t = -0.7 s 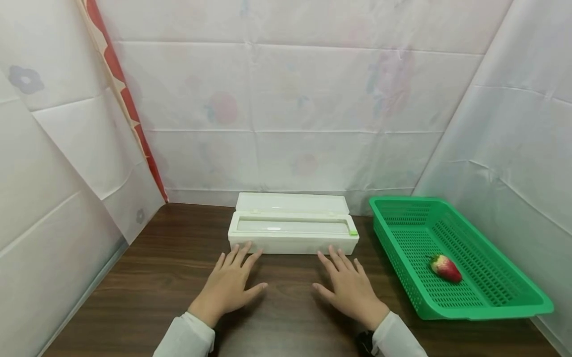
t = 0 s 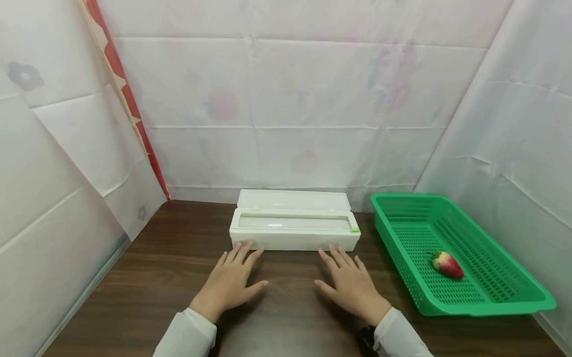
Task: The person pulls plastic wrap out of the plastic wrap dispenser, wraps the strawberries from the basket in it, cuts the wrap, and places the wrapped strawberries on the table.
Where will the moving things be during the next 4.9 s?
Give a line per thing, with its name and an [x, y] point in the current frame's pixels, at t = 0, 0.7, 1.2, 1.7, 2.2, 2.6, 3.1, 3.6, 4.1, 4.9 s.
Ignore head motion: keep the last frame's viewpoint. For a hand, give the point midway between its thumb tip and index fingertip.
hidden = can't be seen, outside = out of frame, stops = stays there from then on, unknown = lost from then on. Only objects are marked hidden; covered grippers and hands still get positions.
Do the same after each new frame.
left hand: [257, 265] [247, 261] [238, 243] [244, 225] [244, 226] [243, 228] [243, 231] [242, 230] stops
right hand: [310, 266] [312, 266] [314, 261] [324, 237] [331, 226] [336, 223] stops

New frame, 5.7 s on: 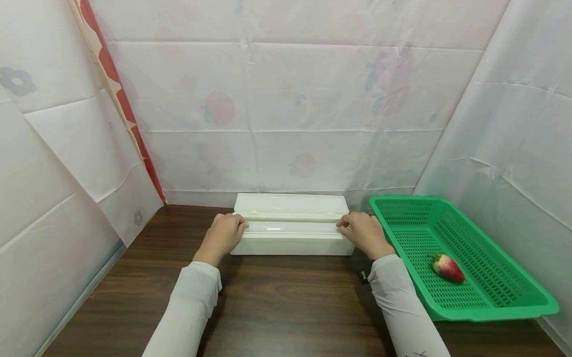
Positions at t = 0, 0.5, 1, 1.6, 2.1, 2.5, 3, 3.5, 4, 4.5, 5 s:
clear plastic wrap: [292, 230] [292, 229] [293, 229] [292, 228] [292, 227] [292, 225] [292, 223] [292, 222] [292, 222] [293, 219] [293, 217]
left hand: [238, 226] [238, 227] [239, 223] [239, 229] [239, 223] [237, 221] [235, 216] [237, 216] [237, 214] [235, 211] [233, 208]
right hand: [331, 229] [333, 229] [333, 227] [332, 228] [331, 226] [332, 223] [334, 217] [335, 220] [333, 219] [335, 215] [337, 210]

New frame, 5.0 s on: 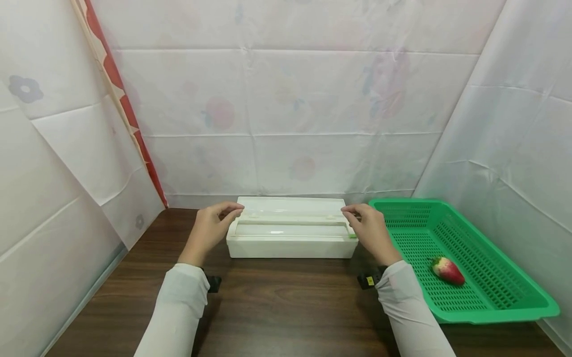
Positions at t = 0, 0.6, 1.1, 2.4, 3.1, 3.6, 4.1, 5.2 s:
clear plastic wrap: [292, 219] [293, 218] [293, 217] [293, 212] [294, 211] [294, 210] stops
left hand: [233, 211] [232, 209] [231, 207] [226, 197] [223, 193] [222, 192] [220, 190] [217, 186]
right hand: [336, 213] [338, 211] [339, 209] [347, 198] [351, 195] [354, 194] [357, 191] [362, 187]

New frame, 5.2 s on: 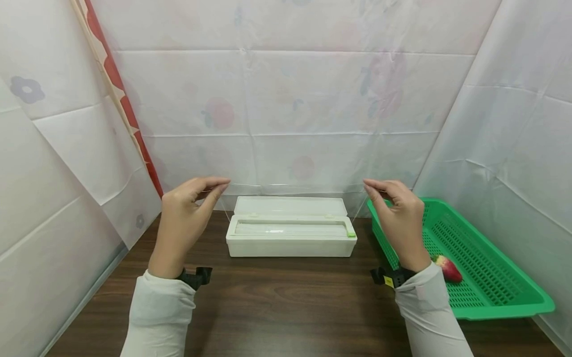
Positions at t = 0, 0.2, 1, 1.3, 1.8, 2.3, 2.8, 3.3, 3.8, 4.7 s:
left hand: [217, 184] [216, 183] [214, 179] [213, 178] [213, 177] [210, 176] [209, 175] [209, 173] [209, 173] [206, 181]
right hand: [360, 185] [360, 185] [364, 181] [364, 181] [367, 180] [368, 179] [370, 177] [372, 175] [373, 176] [377, 186]

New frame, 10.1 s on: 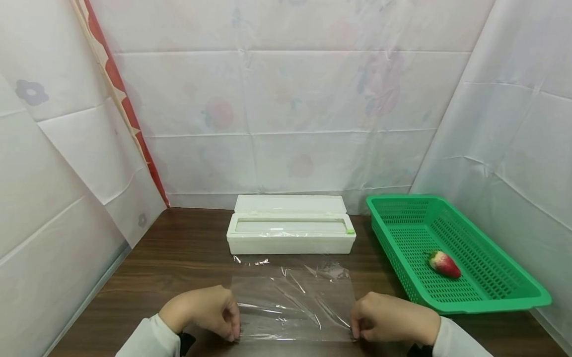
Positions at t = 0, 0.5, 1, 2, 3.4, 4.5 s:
left hand: [223, 341] [220, 343] [223, 341] [231, 329] [230, 283] [221, 271]
right hand: [354, 338] [348, 340] [346, 342] [345, 337] [357, 290] [386, 254]

